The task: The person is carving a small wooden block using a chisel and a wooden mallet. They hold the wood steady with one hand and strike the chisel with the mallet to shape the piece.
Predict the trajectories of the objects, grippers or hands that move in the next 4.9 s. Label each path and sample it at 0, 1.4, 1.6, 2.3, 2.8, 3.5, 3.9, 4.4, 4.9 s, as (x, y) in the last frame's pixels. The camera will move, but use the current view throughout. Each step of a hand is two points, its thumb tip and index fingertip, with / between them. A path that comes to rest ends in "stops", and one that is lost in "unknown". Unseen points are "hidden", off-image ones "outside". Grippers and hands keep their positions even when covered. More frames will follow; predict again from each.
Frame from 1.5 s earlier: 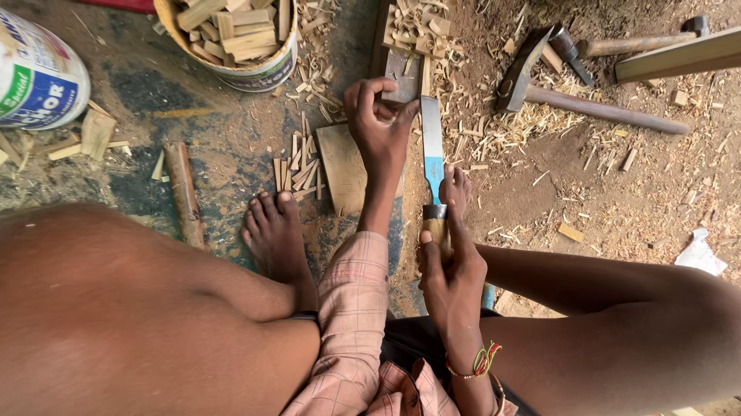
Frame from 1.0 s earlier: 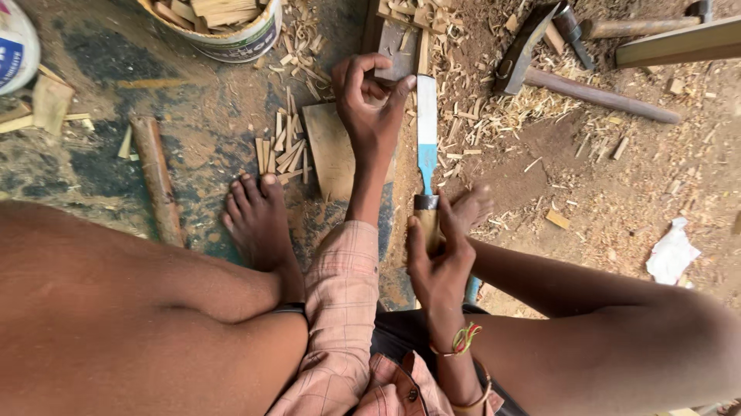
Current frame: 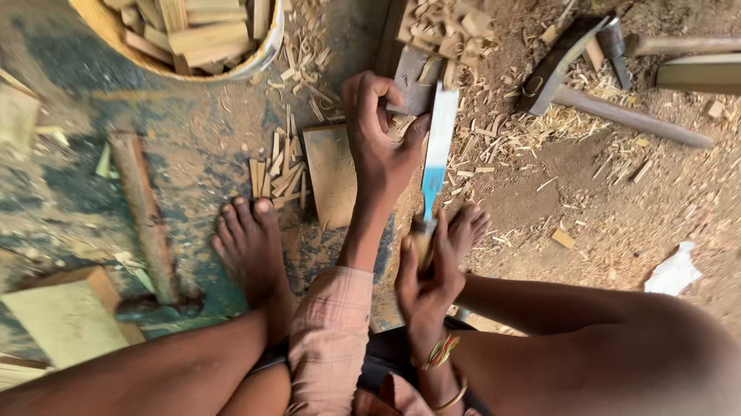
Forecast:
chisel with blue blade and wooden handle: (433, 180) (440, 179) (435, 180) (433, 208) (427, 191) (447, 209) (432, 225) (443, 227) (440, 223)
small pale wooden wedge: (448, 73) (448, 73) (448, 73) (448, 73) (441, 77) (430, 84) stops
left hand: (420, 116)/(398, 104) (429, 128)/(396, 113) (427, 127)/(395, 117) (422, 117)/(392, 107) (415, 124)/(396, 105) (411, 122)/(411, 108) (411, 128)/(417, 113) (426, 129)/(419, 116) (429, 127)/(419, 117)
right hand: (410, 241)/(443, 210) (419, 236)/(445, 208) (416, 235)/(444, 205) (420, 270)/(446, 239) (407, 239)/(442, 210) (416, 270)/(453, 234) (415, 275)/(447, 256) (417, 287)/(450, 248) (414, 278)/(454, 253)

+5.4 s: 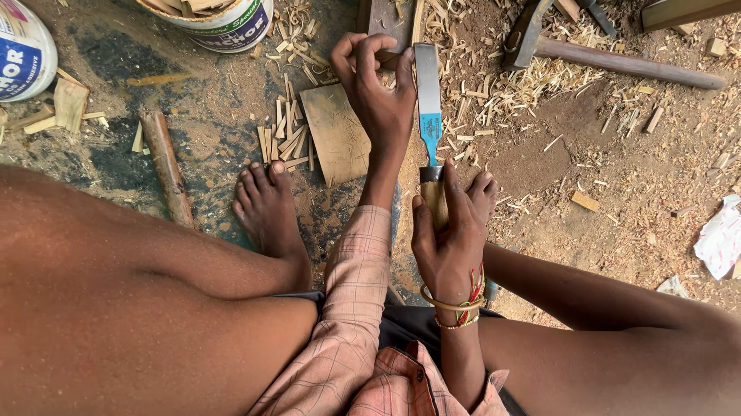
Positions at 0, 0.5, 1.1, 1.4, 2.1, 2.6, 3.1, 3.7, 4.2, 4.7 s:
chisel with blue blade and wooden handle: (431, 136) (423, 127) (425, 96) (440, 120) (427, 134) (426, 101) (457, 125) (433, 139) (430, 139) (430, 131)
left hand: (408, 53)/(393, 44) (406, 46)/(364, 22) (407, 53)/(371, 16) (410, 54)/(370, 22) (405, 51)/(368, 22) (406, 50)/(370, 29) (412, 67)/(402, 37) (409, 64)/(406, 48) (408, 54)/(397, 46) (399, 48)/(391, 41)
right hand: (422, 200)/(452, 161) (421, 195)/(445, 152) (413, 159)/(444, 125) (428, 184)/(461, 148) (421, 196)/(448, 159) (416, 156)/(445, 122) (434, 181)/(464, 146) (420, 193)/(447, 160) (418, 196)/(446, 161) (424, 194)/(449, 156)

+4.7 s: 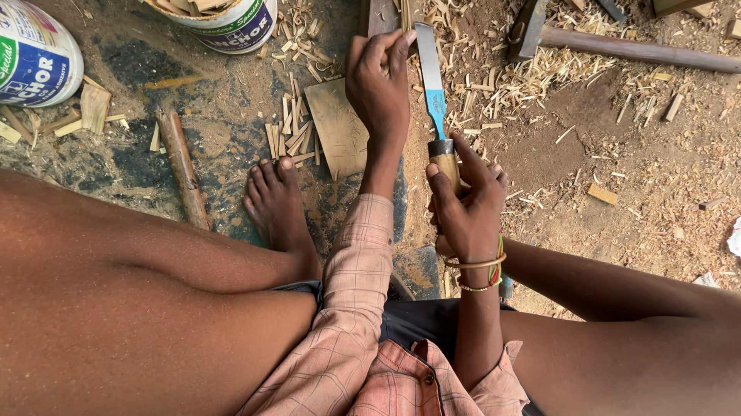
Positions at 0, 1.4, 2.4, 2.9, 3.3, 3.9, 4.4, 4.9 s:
chisel with blue blade and wooden handle: (437, 113) (425, 116) (430, 92) (434, 117) (428, 99) (429, 95) (425, 121) (425, 111)
small pale wooden wedge: (406, 16) (413, 10) (405, 2) (414, 35) (410, 24) (404, 25) (412, 19) (413, 3)
left hand: (404, 39)/(397, 34) (398, 42)/(397, 35) (403, 41)/(407, 40) (401, 51)/(406, 40) (401, 48)/(407, 40) (402, 53)/(401, 45) (399, 57)/(398, 42) (396, 44)/(396, 32)
right hand: (434, 174)/(457, 138) (425, 170)/(443, 139) (428, 146)/(450, 114) (430, 168)/(453, 138) (420, 158)/(443, 127) (427, 141)/(449, 110) (421, 173)/(447, 141) (425, 168)/(448, 133)

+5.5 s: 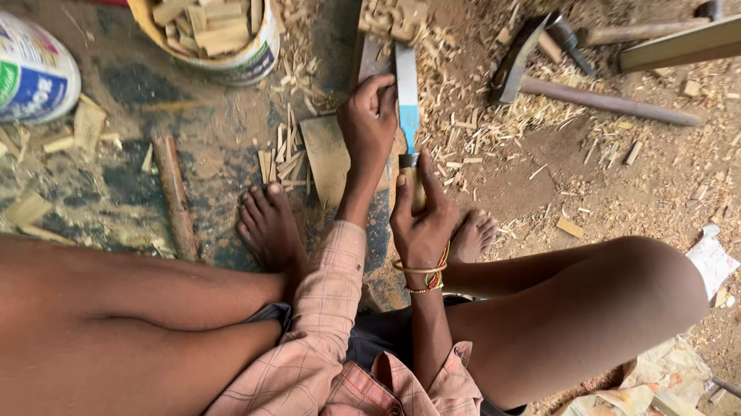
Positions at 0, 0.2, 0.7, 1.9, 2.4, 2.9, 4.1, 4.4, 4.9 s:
chisel with blue blade and wooden handle: (409, 125) (405, 127) (396, 147) (403, 140) (407, 129) (390, 117) (384, 123) (385, 120) (391, 112)
left hand: (391, 88)/(389, 80) (390, 88)/(388, 76) (398, 83)/(388, 80) (382, 88)/(383, 80) (383, 82)/(372, 80) (376, 68)/(369, 68) (369, 74)/(360, 74) (374, 76)/(363, 77) (382, 73)/(371, 78)
right hand: (405, 175)/(427, 147) (400, 176)/(422, 148) (391, 199)/(412, 169) (401, 191)/(422, 162) (408, 181)/(428, 151) (384, 169)/(408, 140) (386, 164)/(403, 139) (389, 167)/(403, 140) (391, 164)/(412, 130)

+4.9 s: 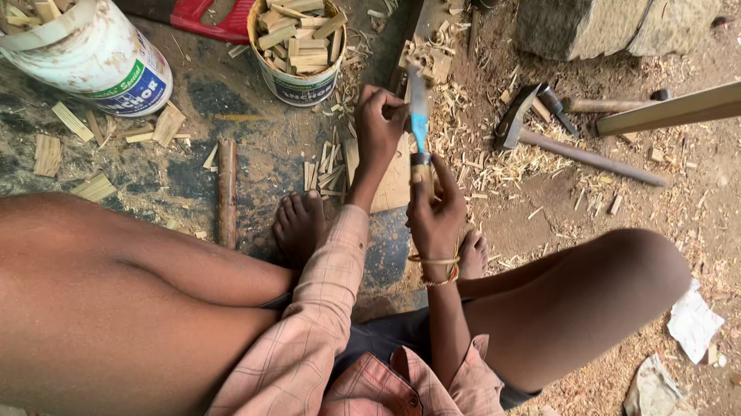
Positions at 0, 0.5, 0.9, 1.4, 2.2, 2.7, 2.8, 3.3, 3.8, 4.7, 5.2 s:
chisel with blue blade and wooden handle: (419, 132) (430, 143) (425, 149) (425, 149) (429, 158) (422, 157) (422, 152) (421, 131) (435, 153) (414, 150) (413, 138)
left hand: (409, 106)/(399, 109) (410, 103)/(394, 108) (411, 109)/(398, 107) (410, 113)/(398, 105) (406, 108)/(399, 102) (398, 103)/(395, 101) (398, 98)/(388, 97) (405, 102)/(389, 96) (402, 107)/(399, 100) (399, 101)/(384, 105) (400, 107)/(381, 118)
right hand: (417, 174)/(435, 149) (424, 185)/(443, 163) (423, 190)/(438, 167) (422, 190)/(437, 168) (430, 206)/(446, 181) (428, 207)/(441, 177) (424, 205)/(437, 177) (420, 182)/(435, 161) (434, 199)/(450, 177) (420, 195)/(427, 174) (411, 181)/(427, 159)

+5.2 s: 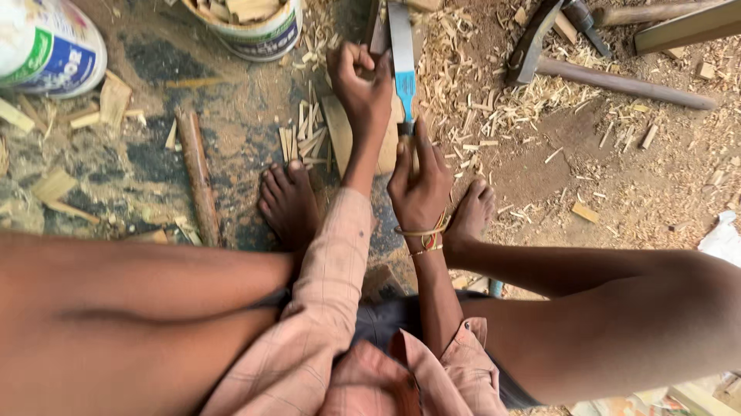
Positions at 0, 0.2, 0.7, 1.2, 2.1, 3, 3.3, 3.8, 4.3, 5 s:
chisel with blue blade and wooden handle: (405, 92) (416, 103) (410, 122) (414, 91) (399, 115) (412, 121) (417, 122) (413, 122) (406, 92) (416, 118)
small pale wooden wedge: (398, 31) (400, 32) (392, 27) (392, 23) (390, 14) (395, 24) (396, 25) (396, 29) (394, 26) (392, 23)
left hand: (388, 52)/(366, 68) (394, 54)/(371, 66) (384, 48)/(368, 56) (394, 50)/(371, 59) (380, 43)/(360, 53) (391, 55)/(389, 41) (392, 48)/(386, 43) (389, 50)/(383, 49) (387, 54)/(384, 49) (388, 47)/(383, 36)
right hand: (405, 146)/(423, 118) (412, 160)/(433, 132) (414, 173)/(431, 146) (412, 145)/(428, 118) (404, 167)/(417, 136) (412, 176)/(431, 149) (419, 180)/(436, 150) (414, 177)/(429, 147) (406, 142)/(422, 114) (420, 173)/(438, 143)

